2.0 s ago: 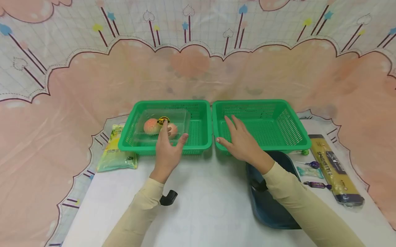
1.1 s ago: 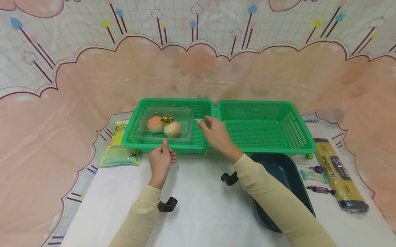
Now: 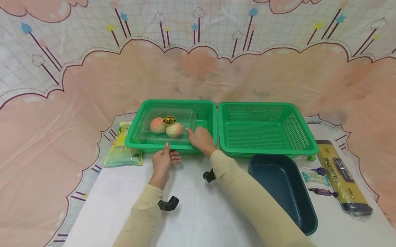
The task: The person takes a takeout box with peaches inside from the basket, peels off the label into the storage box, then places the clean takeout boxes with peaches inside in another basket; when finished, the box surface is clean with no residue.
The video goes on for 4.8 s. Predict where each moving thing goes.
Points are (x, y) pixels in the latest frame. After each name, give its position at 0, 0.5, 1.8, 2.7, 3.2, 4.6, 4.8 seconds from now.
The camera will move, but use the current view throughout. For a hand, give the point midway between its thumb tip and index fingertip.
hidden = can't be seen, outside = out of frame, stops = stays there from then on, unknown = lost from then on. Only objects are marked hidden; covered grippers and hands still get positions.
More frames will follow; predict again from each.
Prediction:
clear plastic takeout box with peaches: (168, 125) (168, 125) (174, 121) (181, 120) (192, 124) (216, 160) (219, 164)
black and yellow label sticker: (170, 120) (170, 120) (174, 116) (182, 112) (194, 117) (216, 153) (219, 158)
right hand: (186, 135) (186, 133) (189, 125) (205, 127) (219, 134) (248, 174) (250, 179)

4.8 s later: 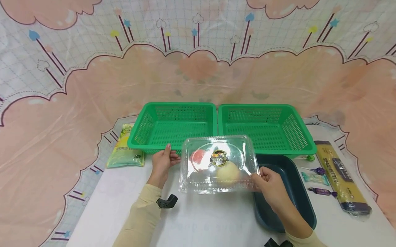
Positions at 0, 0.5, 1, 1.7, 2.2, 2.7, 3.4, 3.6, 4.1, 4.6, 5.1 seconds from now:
clear plastic takeout box with peaches: (219, 164) (221, 176) (219, 180) (215, 183) stops
black and yellow label sticker: (219, 158) (220, 170) (218, 175) (216, 177) stops
left hand: (169, 148) (169, 148) (169, 149) (169, 149) (169, 149) (172, 152) (187, 161) stops
right hand: (250, 178) (251, 190) (246, 194) (242, 191) (242, 187) (241, 186) (241, 184) (241, 184) (241, 171) (230, 156) (216, 169)

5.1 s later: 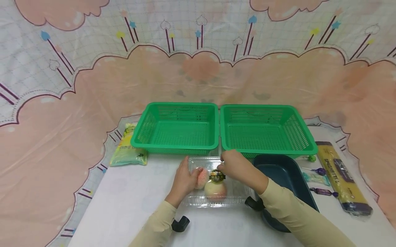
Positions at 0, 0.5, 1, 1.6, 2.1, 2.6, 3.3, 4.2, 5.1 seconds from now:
black and yellow label sticker: (217, 176) (217, 176) (216, 176) (216, 177) (218, 174) (245, 160) (265, 171) (267, 178) (265, 179)
right hand: (218, 168) (216, 173) (216, 171) (215, 171) (220, 169) (245, 157) (265, 169) (266, 176) (261, 179)

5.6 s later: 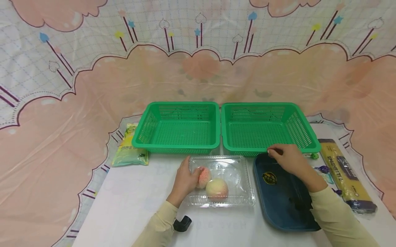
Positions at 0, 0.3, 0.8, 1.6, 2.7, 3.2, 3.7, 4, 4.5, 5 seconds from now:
clear plastic takeout box with peaches: hidden (219, 181) (219, 181) (219, 180) (219, 180) (220, 181) (223, 160) (227, 150) (241, 133) (251, 126)
right hand: (263, 150) (286, 129) (308, 133) (311, 139) (307, 142) (308, 147) unknown

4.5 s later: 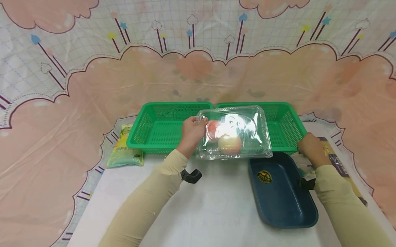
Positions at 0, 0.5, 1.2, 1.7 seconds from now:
clear plastic takeout box with peaches: (234, 133) (244, 126) (251, 127) hidden
left hand: (201, 119) (213, 113) (224, 114) unknown

